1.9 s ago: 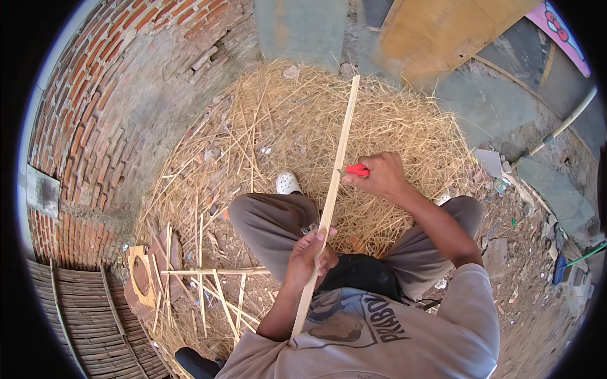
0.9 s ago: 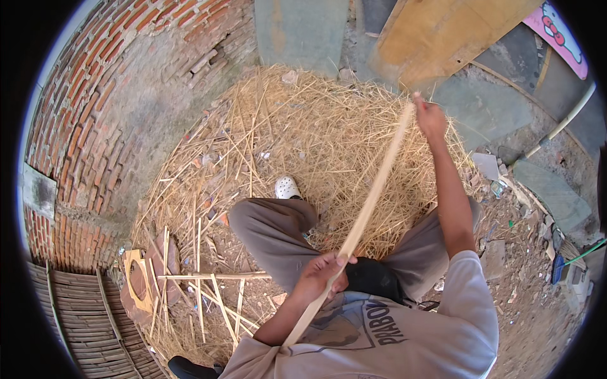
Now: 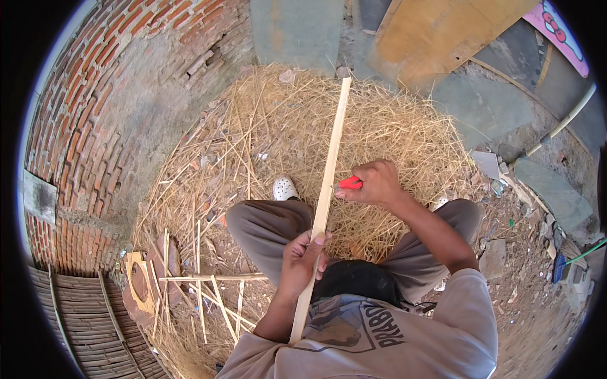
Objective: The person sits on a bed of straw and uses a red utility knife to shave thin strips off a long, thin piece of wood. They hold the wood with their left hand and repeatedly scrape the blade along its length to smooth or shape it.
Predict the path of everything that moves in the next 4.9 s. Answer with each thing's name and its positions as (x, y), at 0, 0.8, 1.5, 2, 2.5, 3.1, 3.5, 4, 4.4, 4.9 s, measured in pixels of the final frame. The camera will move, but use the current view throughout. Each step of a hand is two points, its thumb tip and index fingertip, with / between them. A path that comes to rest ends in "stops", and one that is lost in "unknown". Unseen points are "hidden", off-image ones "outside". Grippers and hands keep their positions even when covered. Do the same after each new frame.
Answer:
long thin wooden strip: (322, 208) (336, 213) (324, 218) (335, 211) (347, 221) (327, 217) (328, 210) (341, 225) (347, 236) (319, 221)
red utility knife: (353, 183) (364, 173) (387, 148) (366, 164) (387, 138) (351, 206) (358, 182) (392, 129) (375, 157) (348, 198)
left hand: (319, 235)/(331, 236) (327, 251)/(337, 251) (321, 252)/(330, 248) (322, 245)/(335, 245) (330, 259)/(343, 262) (316, 252)/(330, 256) (318, 245)/(332, 249) (324, 264)/(337, 268) (327, 273)/(336, 275) (319, 253)/(326, 251)
right hand: (337, 197)/(361, 184) (346, 185)/(374, 176) (373, 145)/(388, 158) (344, 183)/(370, 176) (370, 136)/(388, 144) (334, 217)/(362, 201) (341, 198)/(369, 179) (375, 129)/(394, 134) (407, 100)/(414, 127) (333, 209)/(359, 197)

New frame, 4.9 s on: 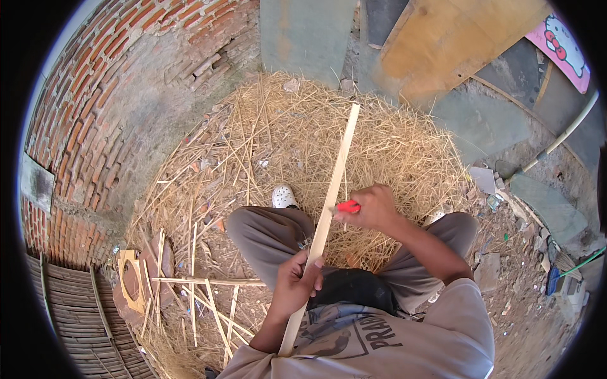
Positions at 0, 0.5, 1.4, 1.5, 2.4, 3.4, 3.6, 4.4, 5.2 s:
long thin wooden strip: (322, 227) (327, 222) (318, 227) (319, 225) (349, 228) (341, 225) (327, 220) (339, 235) (328, 232)
red utility knife: (350, 207) (353, 200) (371, 181) (352, 213) (402, 134) (384, 154) (350, 211) (390, 144) (364, 187)
left hand: (321, 259)/(328, 258) (325, 258)/(331, 259) (315, 263)/(321, 260) (317, 260)/(322, 256) (335, 271)/(341, 262) (330, 264)/(335, 259) (325, 259)/(331, 254) (329, 275)/(334, 268) (320, 276)/(326, 267)
right hand: (335, 217)/(361, 207) (339, 205)/(366, 196) (356, 181)/(376, 186) (336, 221)/(362, 210) (385, 131)/(401, 147) (360, 165)/(382, 172) (336, 214)/(363, 206) (373, 146)/(392, 154) (347, 197)/(371, 190)

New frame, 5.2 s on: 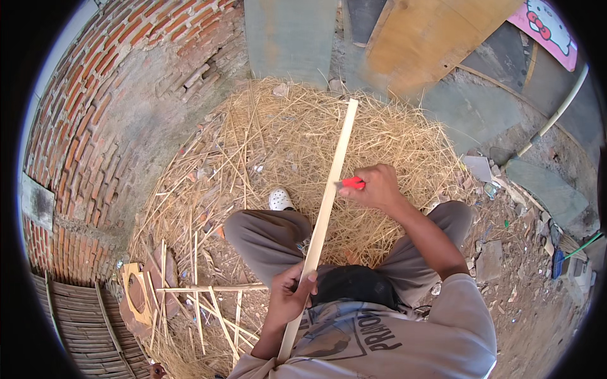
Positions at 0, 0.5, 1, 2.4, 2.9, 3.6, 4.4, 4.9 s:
long thin wooden strip: (321, 229) (323, 224) (329, 226) (335, 241) (310, 226) (313, 221) (342, 232) (310, 225)
red utility knife: (355, 183) (362, 164) (381, 130) (392, 123) (344, 199) (336, 202) (399, 121) (333, 212)
left hand: (315, 273)/(321, 264) (317, 272)/(323, 262) (318, 278)/(324, 270) (323, 292)/(331, 284) (307, 265)/(311, 252) (309, 258)/(316, 250) (328, 284)/(337, 275) (308, 268)/(306, 251)
right hand: (338, 194)/(362, 186) (345, 173)/(369, 164) (364, 133)/(386, 136) (386, 116)/(396, 133) (329, 208)/(353, 198) (322, 215)/(348, 198) (391, 112)/(402, 132) (317, 223)/(342, 209)

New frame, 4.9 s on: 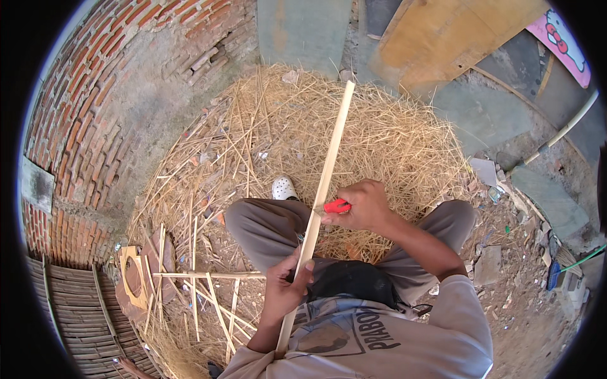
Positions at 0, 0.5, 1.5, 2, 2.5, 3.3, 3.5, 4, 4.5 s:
long thin wooden strip: (315, 219) (318, 223) (326, 227) (342, 190) (345, 185) (331, 193) (338, 200) (351, 207) (330, 212)
red utility knife: (339, 207) (339, 201) (375, 149) (389, 127) (383, 131) (354, 166) (371, 141) (397, 114) (375, 148)
left hand: (311, 263)/(309, 245) (310, 266)/(311, 241) (317, 271)/(321, 257) (336, 209)/(342, 207) (344, 202)/(354, 200) (336, 216)/(337, 210) (340, 224)/(344, 218) (348, 237)/(351, 231) (325, 236)/(338, 241)
right hand: (323, 217)/(349, 204) (324, 216)/(351, 204) (404, 103)/(410, 130) (373, 120)/(379, 132) (366, 130)/(377, 142) (339, 177)/(367, 167) (355, 147)/(380, 149) (384, 112)/(404, 124) (361, 147)/(384, 156)

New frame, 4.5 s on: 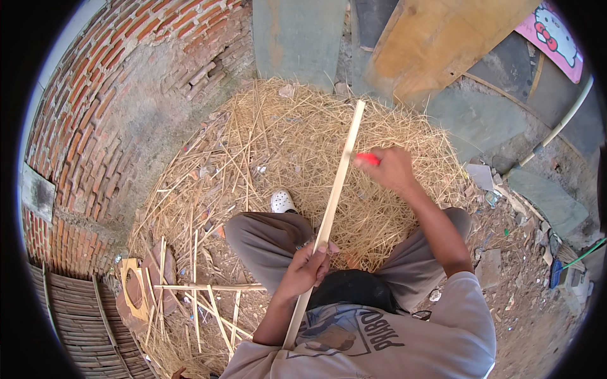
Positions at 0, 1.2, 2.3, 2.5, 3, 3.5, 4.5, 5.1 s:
long thin wooden strip: (327, 223) (333, 223) (317, 225) (319, 226) (338, 237) (311, 234) (331, 226) (325, 229)
red utility knife: (370, 159) (366, 151) (339, 205) (344, 187) (386, 134) (395, 135) (369, 154) (377, 156)
left hand: (323, 245)/(336, 250) (332, 252)/(340, 251) (316, 246)/(324, 246) (319, 249)/(320, 250) (329, 267)/(330, 255) (307, 264)/(316, 265) (326, 258)/(330, 261) (317, 262)/(326, 266)
right hand: (356, 160)/(379, 166) (355, 153)/(376, 154) (324, 217)/(352, 205) (328, 201)/(356, 191) (369, 136)/(391, 146) (381, 129)/(395, 147) (352, 160)/(377, 159) (361, 155)/(379, 166)

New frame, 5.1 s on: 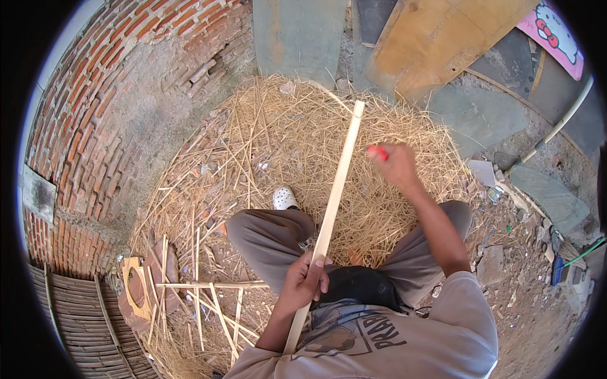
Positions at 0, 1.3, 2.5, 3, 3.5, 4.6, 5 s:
long thin wooden strip: (328, 226) (338, 228) (321, 225) (321, 223) (333, 237) (319, 228) (333, 236)
red utility knife: (379, 152) (388, 133) (352, 195) (343, 201) (377, 146) (341, 196) (372, 146)
left hand: (320, 259)/(329, 263) (329, 269)/(333, 272) (318, 258)/(323, 263) (321, 252)/(321, 256) (328, 271)/(329, 273) (318, 258)/(322, 251) (326, 269)/(328, 263)
right hand: (363, 150)/(381, 161) (371, 137)/(394, 138) (336, 207)/(362, 196) (329, 217)/(355, 200) (359, 149)/(380, 153) (326, 209)/(352, 194) (355, 148)/(377, 158)

